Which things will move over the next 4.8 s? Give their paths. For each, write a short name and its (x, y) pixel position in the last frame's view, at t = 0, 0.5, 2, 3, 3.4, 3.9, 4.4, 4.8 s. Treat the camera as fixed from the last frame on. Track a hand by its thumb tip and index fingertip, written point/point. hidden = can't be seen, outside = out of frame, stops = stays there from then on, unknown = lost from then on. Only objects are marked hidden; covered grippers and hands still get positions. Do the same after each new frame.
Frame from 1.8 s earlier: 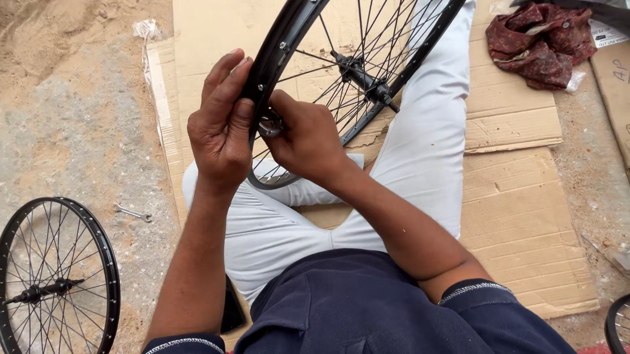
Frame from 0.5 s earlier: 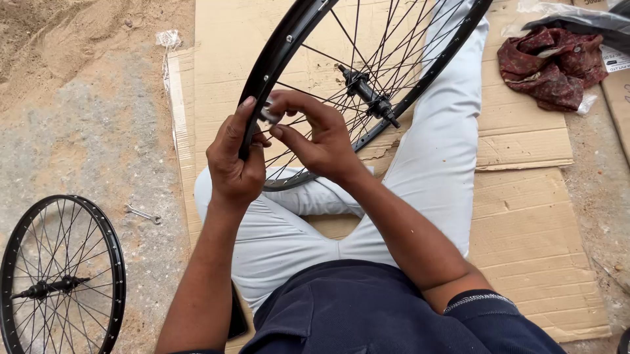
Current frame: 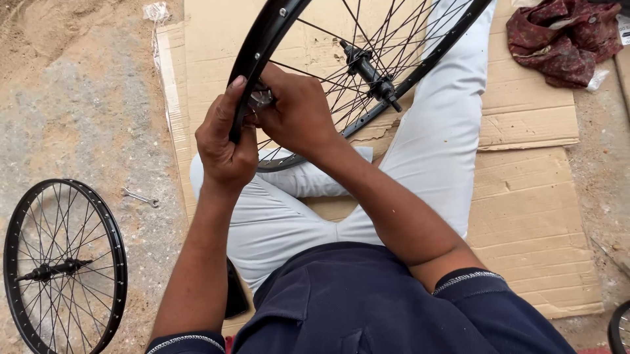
black spoked bicycle wheel: (368, 73) (364, 88) (342, 78) (380, 85) (396, 88) (400, 86) (407, 83) (392, 90)
round metal spoke wrench: (260, 96) (254, 106) (224, 104) (276, 114) (292, 112) (297, 110) (324, 91) (303, 106)
left hand: (245, 126)/(242, 88) (245, 130)/(235, 92) (226, 138)/(199, 97) unknown
right hand: (252, 105)/(250, 75) (252, 127)/(250, 84) (226, 119)/(223, 82) (276, 138)/(274, 101) (296, 129)/(296, 116) (302, 129)/(298, 112) (327, 117)/(325, 101) (312, 122)/(311, 104)

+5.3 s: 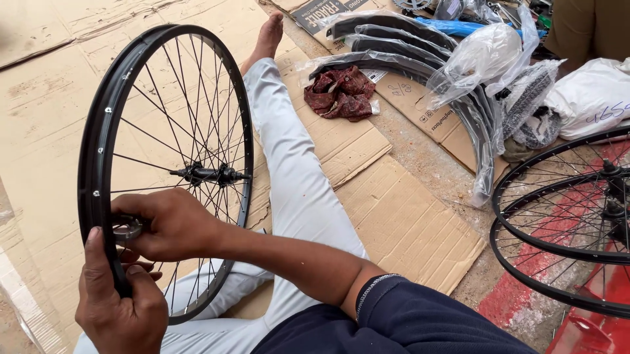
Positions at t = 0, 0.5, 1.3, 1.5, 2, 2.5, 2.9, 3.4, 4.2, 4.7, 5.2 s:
black spoked bicycle wheel: (208, 174) (207, 177) (212, 175) (214, 175) (214, 175) (221, 176) stops
round metal spoke wrench: (126, 228) (119, 233) (133, 234) (134, 233) (138, 230) (155, 237) (139, 232) (149, 232) (157, 234) (167, 232) (160, 235)
left hand: (128, 270)/(91, 228) (124, 275)/(89, 232) (134, 271)/(102, 230) (134, 273)/(103, 231) (137, 277)/(106, 232) (146, 282)/(118, 241) (141, 279)/(108, 239) (140, 280)/(117, 233) (150, 277)/(122, 232) (159, 278)/(133, 236) (154, 280)/(130, 237)
right hand: (120, 240)/(110, 218) (128, 250)/(111, 216) (134, 247)/(122, 225) (134, 253)/(117, 221) (141, 242)/(141, 221) (139, 254)/(131, 227) (139, 253)/(122, 213) (149, 246)/(139, 220) (137, 248)/(130, 219) (153, 241)/(169, 231) (150, 254)/(140, 223)

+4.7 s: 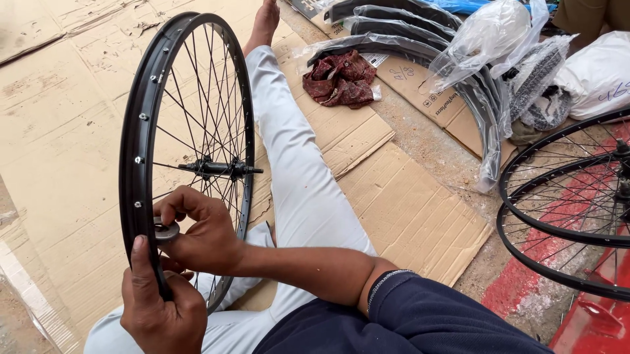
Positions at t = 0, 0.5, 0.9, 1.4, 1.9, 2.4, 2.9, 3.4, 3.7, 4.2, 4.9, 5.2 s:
round metal spoke wrench: (165, 230) (159, 233) (154, 238) (153, 239) (153, 238) (152, 240) (148, 242) (147, 242) (146, 242) (148, 244) (149, 248) (152, 249)
left hand: (159, 277)/(131, 235) (154, 278)/(128, 236) (155, 280)/(124, 241) (151, 277)/(122, 240) (151, 278)/(123, 240) (151, 281)/(121, 241) (150, 282)/(118, 247) (150, 283)/(118, 250) (150, 285)/(118, 253) (150, 285)/(118, 253) (156, 289)/(120, 259) (153, 292)/(121, 263)
right hand: (152, 239)/(168, 229) (149, 253)/(137, 221) (149, 259)/(136, 226) (157, 265)/(137, 220) (160, 265)/(140, 221) (158, 266)/(139, 224) (154, 268)/(134, 228) (157, 261)/(136, 223) (156, 260)/(136, 222) (157, 264)/(138, 227) (161, 269)/(141, 231) (162, 269)/(141, 231)

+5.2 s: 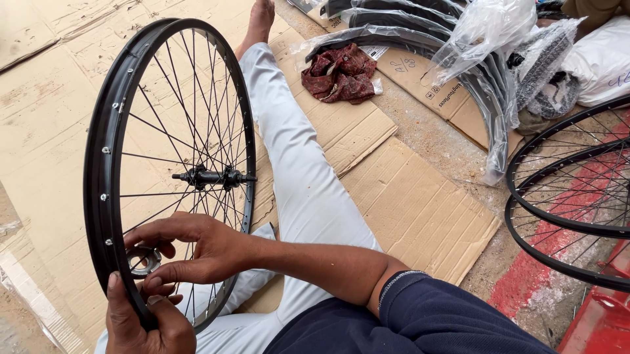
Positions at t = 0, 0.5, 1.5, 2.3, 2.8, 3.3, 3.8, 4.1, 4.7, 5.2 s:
black spoked bicycle wheel: (213, 177) (213, 177) (210, 180) (211, 180) (211, 179) (209, 179) (205, 174) (198, 187) (185, 186) (179, 184)
round metal spoke wrench: (143, 261) (142, 258) (140, 266) (141, 268) (138, 268) (137, 268) (132, 262) (118, 252) (89, 247) (71, 239)
left hand: (151, 301)/(113, 276) (145, 299)/(107, 272) (146, 303)/(107, 278) (148, 306)/(108, 285) (147, 306)/(107, 286) (145, 304)/(104, 283) (138, 299)/(97, 275) (117, 292)/(83, 268) (94, 293)/(51, 271) (112, 288)/(49, 288)
right hand: (154, 280)/(130, 243) (154, 280)/(132, 241) (154, 287)/(130, 249) (154, 289)/(129, 252) (152, 287)/(127, 251) (151, 289)/(126, 251) (145, 283)/(121, 245) (123, 274)/(95, 231) (97, 272)/(87, 228) (72, 264)/(56, 218)

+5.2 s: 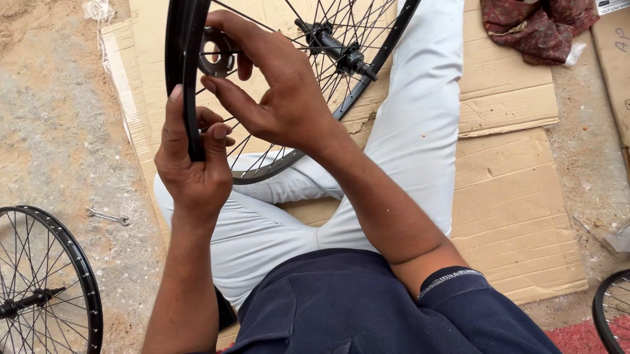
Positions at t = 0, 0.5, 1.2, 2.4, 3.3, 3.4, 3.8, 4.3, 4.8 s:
black spoked bicycle wheel: (333, 48) (342, 66) (346, 73) (341, 72) (349, 79) (349, 81) (353, 70) stops
round metal spoke wrench: (216, 53) (226, 57) (261, 84) (215, 86) (231, 100) (236, 108) (235, 98) (226, 101) (226, 104)
left hand: (226, 125)/(182, 95) (217, 138)/(182, 84) (218, 135)/(192, 73) (216, 136)/(192, 82) (221, 137)/(206, 87) (223, 140)/(208, 89) (221, 136)/(206, 84) (217, 135)/(203, 90) (216, 139)/(199, 94)
right hand: (207, 82)/(213, 19) (229, 83)/(235, 59) (267, 86)/(269, 66) (226, 96)/(216, 74) (227, 112)/(217, 77) (228, 114)/(219, 75) (214, 118)/(208, 73) (222, 121)/(213, 84) (221, 117)/(212, 72)

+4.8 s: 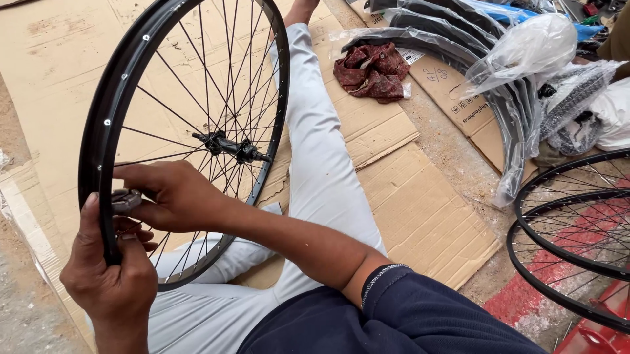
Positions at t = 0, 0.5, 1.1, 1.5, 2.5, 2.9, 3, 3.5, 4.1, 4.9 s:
black spoked bicycle wheel: (229, 147) (228, 147) (235, 146) (231, 148) (198, 157) (198, 164) (195, 162) (194, 151) (202, 146) (208, 154)
round metal spoke wrench: (125, 201) (118, 201) (118, 206) (115, 209) (61, 209) (85, 209) (94, 197) (130, 164) (114, 213) (111, 198)
left hand: (121, 234)/(94, 197) (113, 236)/(90, 205) (113, 240)/(88, 211) (110, 245)/(84, 216) (78, 239)/(30, 217) (90, 240)/(41, 214) (103, 243)/(46, 219) (121, 237)/(87, 207) (111, 235)/(83, 204) (101, 234)/(76, 212)
right hand: (122, 213)/(105, 177) (112, 216)/(93, 184) (107, 224)/(88, 191) (91, 230)/(76, 192) (76, 246)/(53, 187) (78, 230)/(60, 181) (87, 220)/(67, 178) (134, 190)/(135, 170) (126, 203)/(97, 195) (112, 212)/(106, 190)

